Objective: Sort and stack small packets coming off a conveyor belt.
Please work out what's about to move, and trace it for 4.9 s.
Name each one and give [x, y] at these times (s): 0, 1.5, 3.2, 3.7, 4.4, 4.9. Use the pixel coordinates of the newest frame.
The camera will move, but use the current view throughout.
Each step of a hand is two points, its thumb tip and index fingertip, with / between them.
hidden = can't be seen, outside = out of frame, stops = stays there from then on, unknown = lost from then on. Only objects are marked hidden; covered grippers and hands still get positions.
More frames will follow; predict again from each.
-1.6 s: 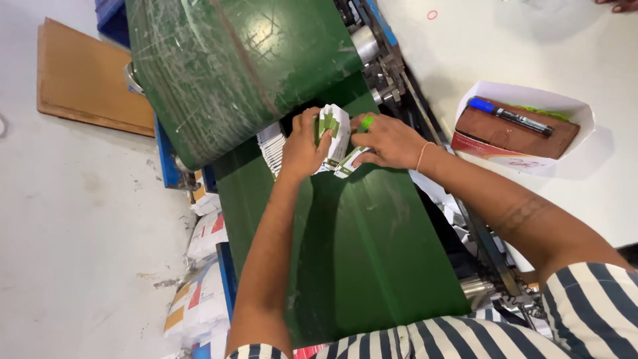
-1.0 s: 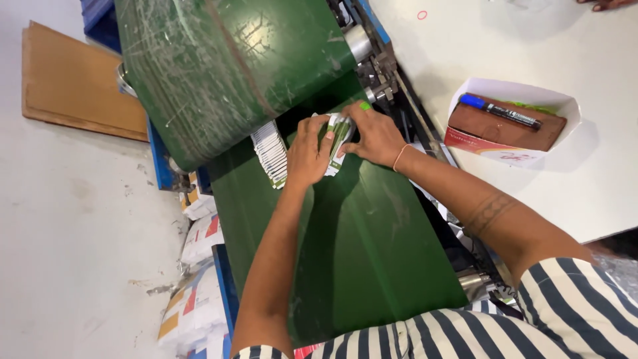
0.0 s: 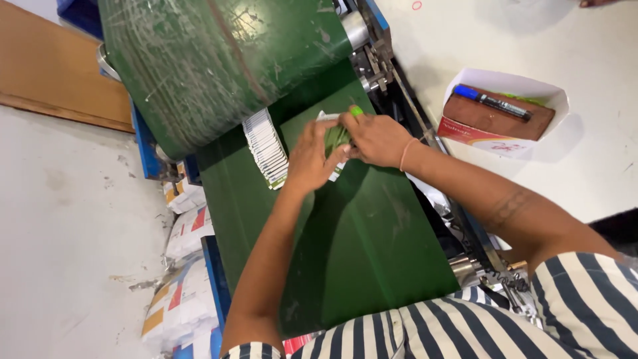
stack of green and white packets: [336, 143] [345, 157] hidden hidden hidden hidden
stack of green and white packets: [265, 150] [265, 150] [265, 150] [265, 150] [231, 204] [220, 197]
left hand: [347, 149]/[332, 121] [360, 172]/[319, 134] [364, 209]/[357, 198] [317, 207]/[262, 197] [317, 218]/[276, 203] [273, 173]/[263, 170]

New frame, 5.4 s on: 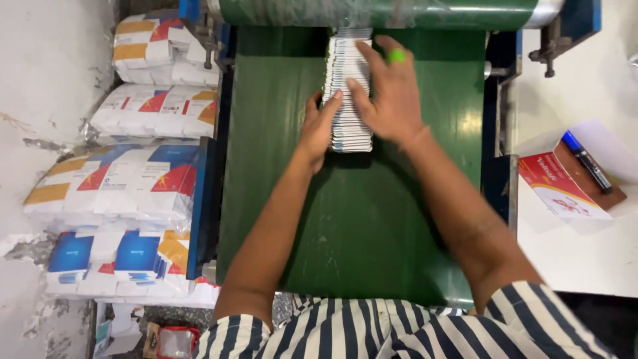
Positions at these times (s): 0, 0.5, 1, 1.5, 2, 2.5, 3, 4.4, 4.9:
stack of green and white packets: [350, 105] [353, 99] [443, 87] [458, 66] [506, 112] outside outside hidden hidden
left hand: [338, 95]/[325, 89] [338, 84]/[322, 76] [420, 127]/[422, 72] [450, 92]/[429, 39] [420, 119]/[421, 90] [419, 133]/[423, 122] [420, 140]/[424, 130] [374, 108]/[328, 74] [380, 100]/[342, 66]
right hand: [352, 86]/[362, 49] [347, 90]/[355, 58] [416, 138]/[449, 89] [422, 103]/[476, 35] [494, 130]/[556, 89] [634, 221]/outside outside unknown

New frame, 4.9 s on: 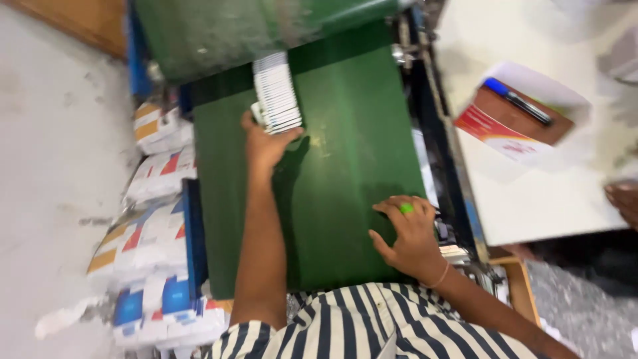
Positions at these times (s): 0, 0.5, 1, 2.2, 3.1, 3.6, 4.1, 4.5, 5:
bundle of green and white packets: [277, 98] [255, 101] [278, 104] [335, 180] [329, 195] [339, 200] [343, 183] [336, 186] [339, 190]
left hand: [296, 127]/[258, 110] [231, 79]/[241, 81] [270, 91]/[264, 94] [330, 170]/[327, 175] [329, 184]/[317, 190] [335, 193]/[325, 193] [337, 176]/[331, 174] [335, 185]/[332, 186] [326, 182]/[326, 183]
right hand: [372, 232]/[377, 206] [370, 241]/[372, 218] [381, 242]/[383, 222] [338, 201]/[349, 161] [357, 221]/[343, 201] [349, 227]/[340, 202] [353, 206]/[339, 183] [354, 208]/[338, 183] [355, 212]/[336, 188]

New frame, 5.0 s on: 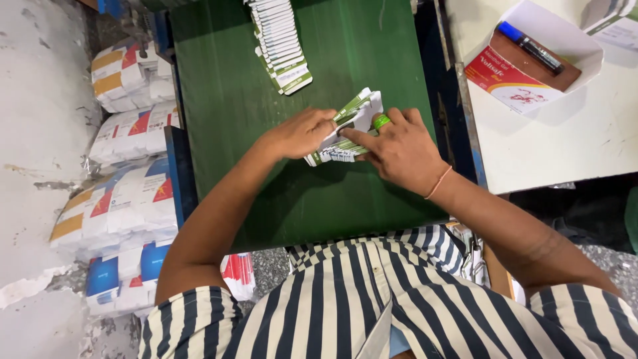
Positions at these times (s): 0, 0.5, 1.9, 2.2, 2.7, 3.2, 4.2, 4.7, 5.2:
bundle of green and white packets: [348, 130] [355, 137] [342, 152] [358, 166] [354, 156] [357, 111] [354, 134] [340, 172] [337, 162]
bunch of green and white packets: [280, 46] [280, 46] [280, 46] [280, 46] [280, 46] [255, 79] [268, 90] [224, 172] [300, 129]
left hand: [330, 123]/[329, 125] [347, 140]/[333, 142] [362, 165]/[341, 133] [367, 176]/[339, 128] [318, 152]/[297, 125] [288, 121]/[229, 99] [257, 75]/[250, 76] [229, 186]/[206, 158] [293, 158]/[304, 130]
right hand: [361, 157]/[343, 129] [359, 160]/[369, 118] [357, 166]/[340, 120] [364, 172]/[351, 127] [370, 169]/[371, 142] [364, 128]/[379, 101] [362, 149]/[373, 125] [359, 181]/[346, 152] [358, 173]/[341, 143]

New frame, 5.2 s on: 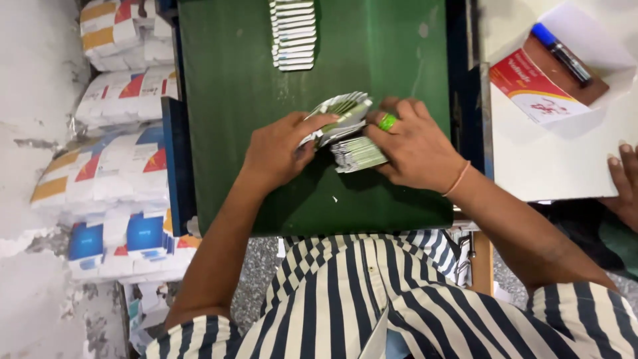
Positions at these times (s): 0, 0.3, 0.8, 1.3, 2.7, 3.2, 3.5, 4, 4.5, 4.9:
bundle of green and white packets: [359, 154] [354, 165] [348, 176] [356, 166] [346, 169] [348, 179] [397, 119] [402, 129] [400, 130] [400, 141]
bunch of green and white packets: [337, 117] [337, 124] [346, 128] [358, 137] [337, 146] [338, 156] [398, 94] [409, 102] [404, 124] [404, 143]
left hand: [313, 143]/[331, 115] [313, 153]/[331, 118] [329, 152]/[341, 144] [341, 157]/[360, 127] [332, 155]/[332, 130] [337, 164]/[338, 138] [394, 97]/[394, 80] [396, 109]/[400, 93] [403, 152]/[390, 117] [411, 177]/[396, 95]
right hand: [379, 169]/[367, 134] [377, 176]/[365, 144] [365, 186]/[348, 156] [362, 176]/[370, 137] [358, 191]/[347, 146] [359, 198]/[344, 160] [398, 151]/[403, 108] [403, 161]/[404, 112] [404, 165]/[405, 100] [399, 170]/[410, 98]

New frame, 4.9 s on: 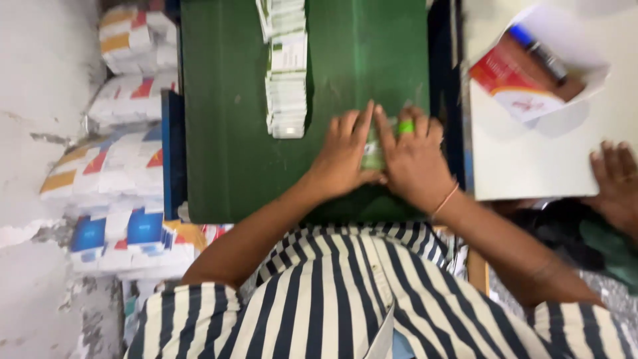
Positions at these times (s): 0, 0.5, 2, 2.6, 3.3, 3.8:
bundle of green and white packets: [375, 150] [371, 166] [376, 161] outside hidden hidden
bunch of green and white packets: [375, 150] [371, 166] [376, 161] outside hidden hidden
batch of green and white packets: [287, 95] [287, 95] [287, 95] [290, 136] [287, 144] [283, 157]
left hand: [388, 183]/[369, 109] [379, 190]/[365, 129] [377, 187]/[370, 114] [302, 156]/[269, 125] [309, 179]/[251, 145] [300, 180]/[251, 149]
right hand: [377, 176]/[379, 111] [372, 170]/[370, 126] [378, 189]/[374, 134] [631, 149]/outside unknown

